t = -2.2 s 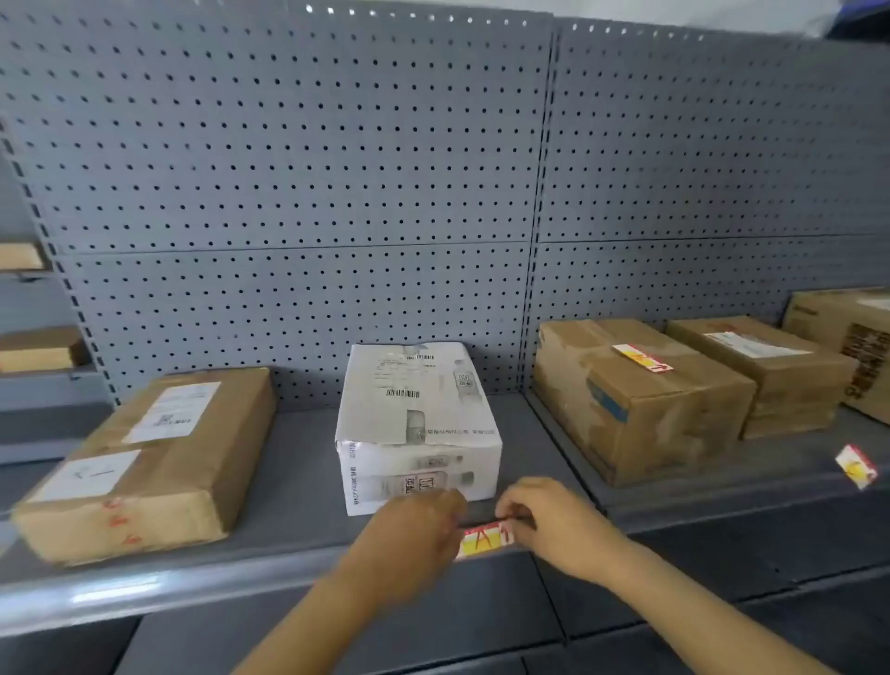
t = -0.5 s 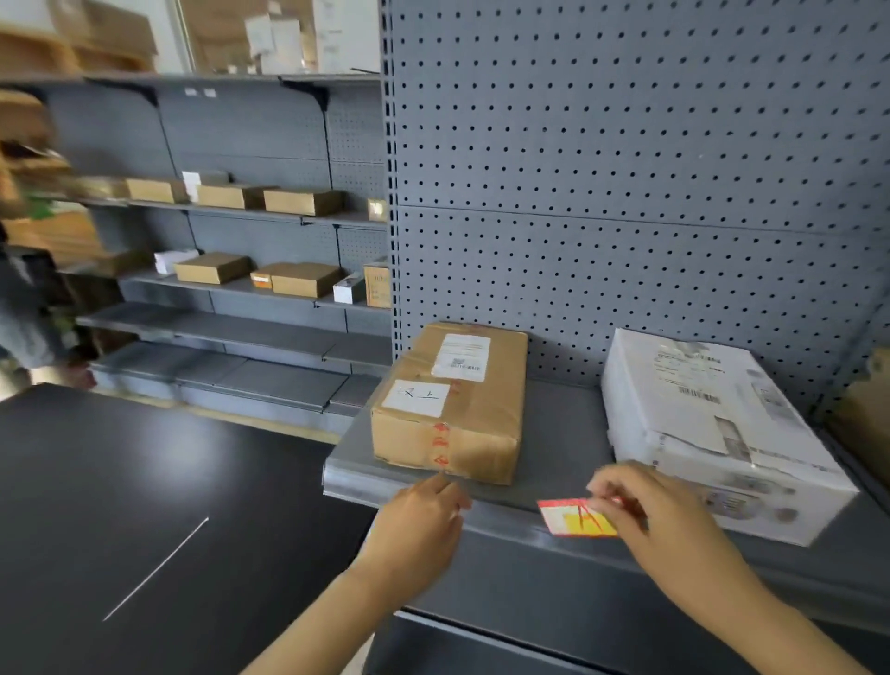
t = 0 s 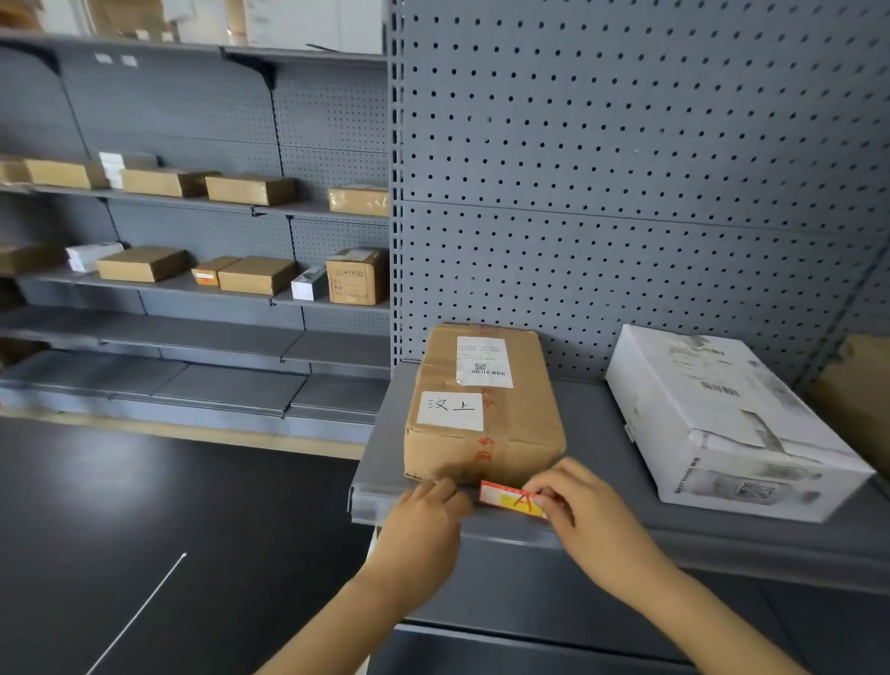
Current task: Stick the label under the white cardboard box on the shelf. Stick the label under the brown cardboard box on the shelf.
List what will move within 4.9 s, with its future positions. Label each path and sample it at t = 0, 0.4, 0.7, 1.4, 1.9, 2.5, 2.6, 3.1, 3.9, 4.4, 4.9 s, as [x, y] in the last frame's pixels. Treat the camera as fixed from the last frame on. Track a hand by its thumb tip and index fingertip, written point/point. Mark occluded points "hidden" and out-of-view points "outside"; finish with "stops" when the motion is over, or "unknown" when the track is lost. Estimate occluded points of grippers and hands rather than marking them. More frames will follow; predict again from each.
red and yellow label marked A: [515, 500] [485, 518] [479, 526] [468, 519] [480, 512] hidden hidden hidden hidden hidden [475, 514]
left hand: [451, 511]/[474, 499] [438, 536]/[476, 514] [434, 537]/[478, 504] [440, 540]/[461, 516] [484, 554]/[507, 535] [864, 625]/outside outside outside outside outside outside
right hand: [536, 497]/[523, 497] [501, 515]/[491, 513] [488, 516]/[478, 515] [517, 518]/[475, 502] [549, 535]/[532, 516] outside outside outside outside outside outside

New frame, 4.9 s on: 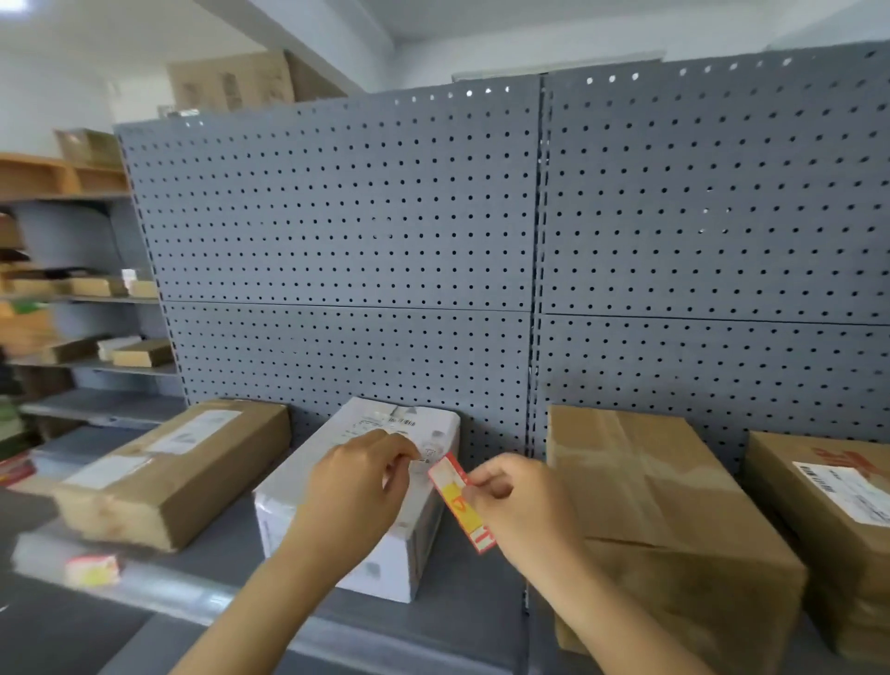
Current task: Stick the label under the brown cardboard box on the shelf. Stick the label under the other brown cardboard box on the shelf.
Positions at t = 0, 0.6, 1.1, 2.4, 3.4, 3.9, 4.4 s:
red and yellow label marked B: [462, 502] [301, 583] [300, 607] [294, 619] [309, 622] stops
left hand: [403, 462]/[419, 458] [253, 564]/[271, 563] [246, 641]/[277, 625] [234, 664]/[265, 639] outside outside outside
right hand: [453, 477]/[466, 491] [320, 585]/[306, 577] [313, 601]/[301, 597] [312, 609]/[302, 603] outside outside outside

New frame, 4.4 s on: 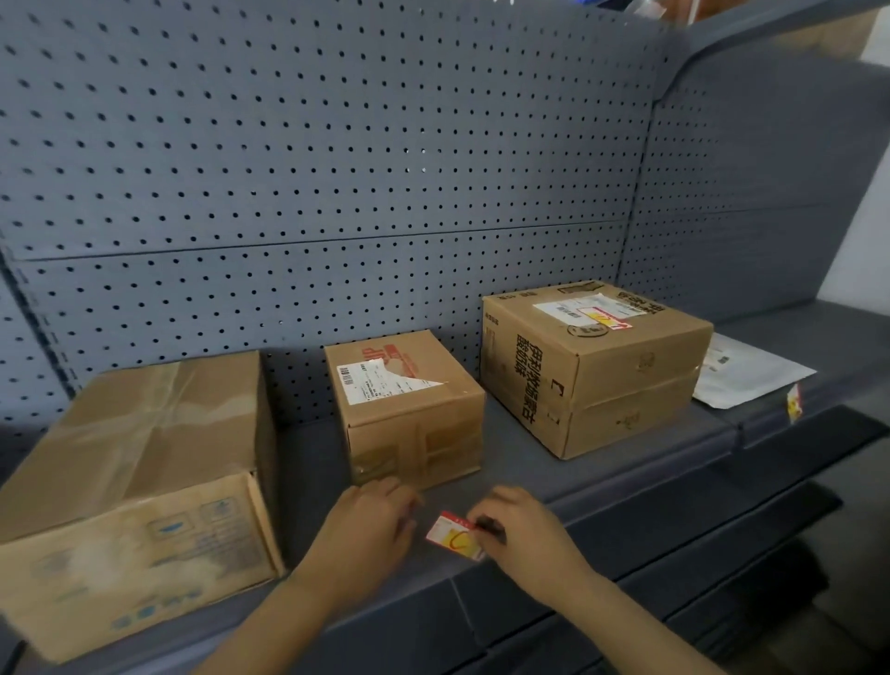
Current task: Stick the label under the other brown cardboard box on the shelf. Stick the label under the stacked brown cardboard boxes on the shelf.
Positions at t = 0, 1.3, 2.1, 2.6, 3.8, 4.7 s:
red and yellow label marked C: [458, 537] outside outside outside hidden hidden
left hand: [415, 517]/[426, 504] outside/[137, 668] outside [130, 655]/[171, 599] [569, 495]/[568, 460] [599, 296]/[605, 286]
right hand: [472, 528]/[468, 520] [182, 633]/[169, 636] [142, 650]/[138, 646] [167, 638]/[159, 617] [601, 499]/[594, 485] [594, 306]/[615, 315]

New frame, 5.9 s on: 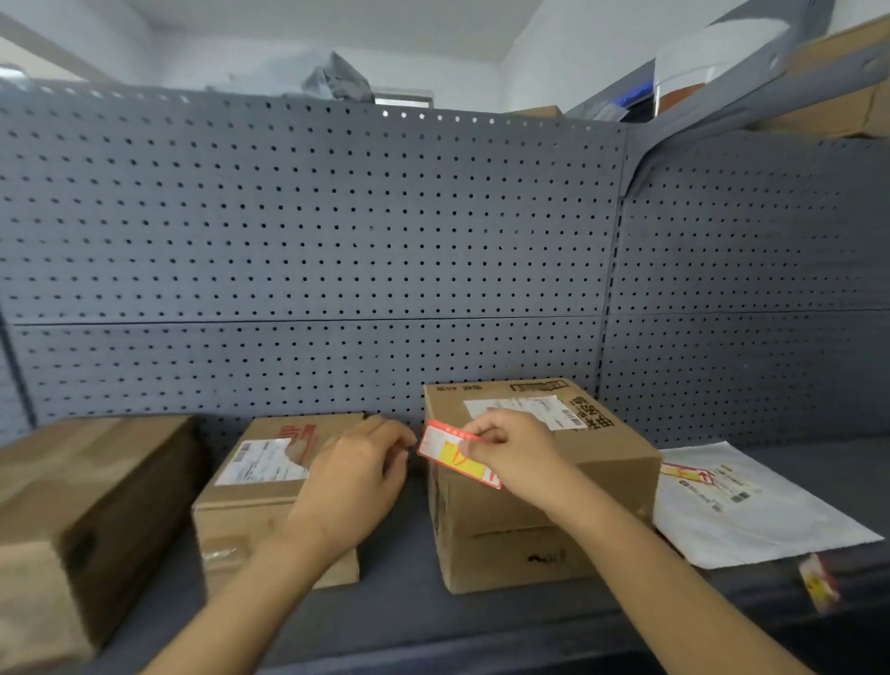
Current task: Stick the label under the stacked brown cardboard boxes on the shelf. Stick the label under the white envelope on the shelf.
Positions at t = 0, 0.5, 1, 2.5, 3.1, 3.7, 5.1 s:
red and yellow label marked D: [460, 454] [326, 603] [275, 655] outside outside stops
red and yellow label marked E: [819, 583] [819, 583] [819, 583] [819, 583] [819, 583] [819, 583] [805, 545]
left hand: [399, 456]/[413, 447] [223, 617]/[242, 603] outside outside [457, 614]/[471, 610] [738, 607]/[747, 605] [760, 529]/[766, 521]
right hand: [458, 441]/[456, 434] [335, 588]/[324, 588] [280, 646]/[259, 649] [260, 651]/[255, 625] [514, 632]/[501, 615] [853, 657]/[829, 639] [806, 540]/[802, 538]

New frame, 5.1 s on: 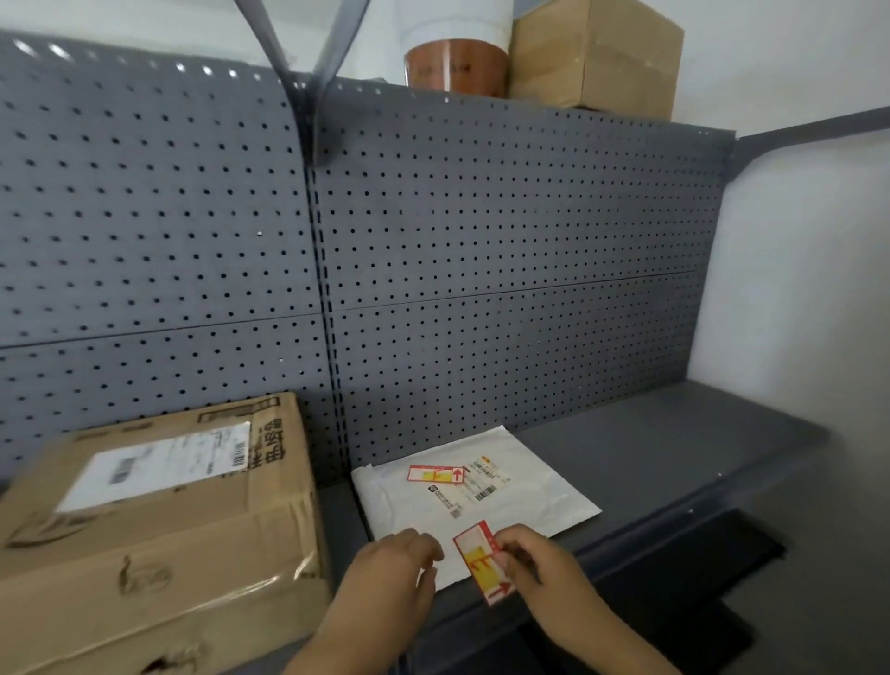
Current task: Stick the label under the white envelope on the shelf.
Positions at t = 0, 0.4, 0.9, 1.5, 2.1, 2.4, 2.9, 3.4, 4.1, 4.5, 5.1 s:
red and yellow label marked E: [485, 562] [328, 628] outside outside outside outside outside outside stops
left hand: [439, 556]/[452, 542] [245, 664]/[266, 645] outside outside outside outside outside outside [432, 516]/[443, 494] [432, 500]/[433, 487] [444, 518]/[448, 502]
right hand: [493, 553]/[486, 554] [336, 629]/[317, 630] outside outside outside outside outside [295, 669]/[278, 666] [451, 491]/[440, 483] [430, 470]/[433, 458] [460, 463]/[446, 465]

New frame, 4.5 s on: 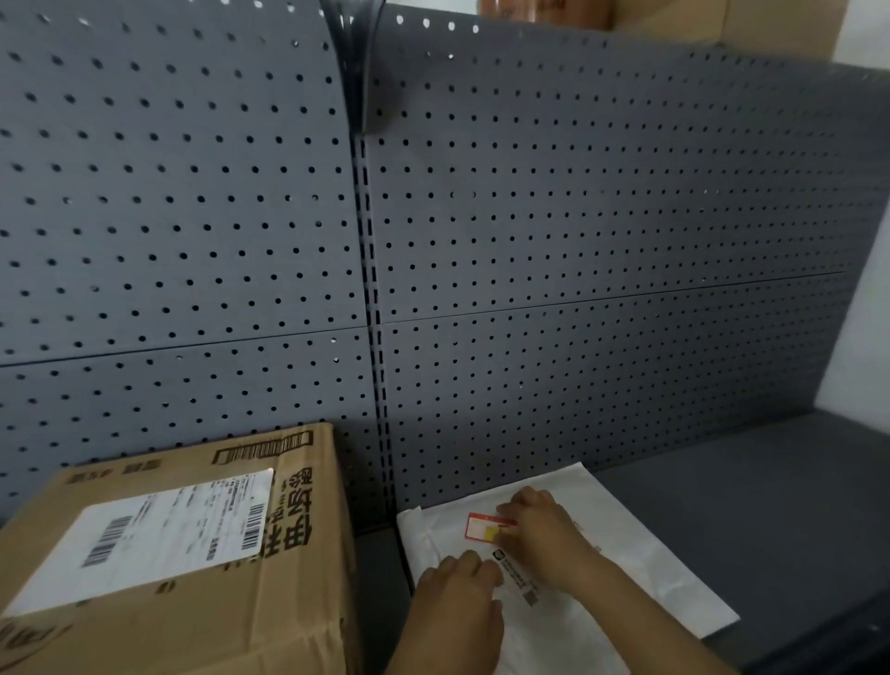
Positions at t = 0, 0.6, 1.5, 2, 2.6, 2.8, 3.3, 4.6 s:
red and yellow label marked F: [492, 529] [520, 542] outside outside outside outside outside outside
left hand: [504, 585]/[505, 561] [523, 617]/[525, 587] outside outside outside outside outside outside
right hand: [496, 526]/[498, 506] [538, 527]/[520, 528] outside outside outside outside outside outside

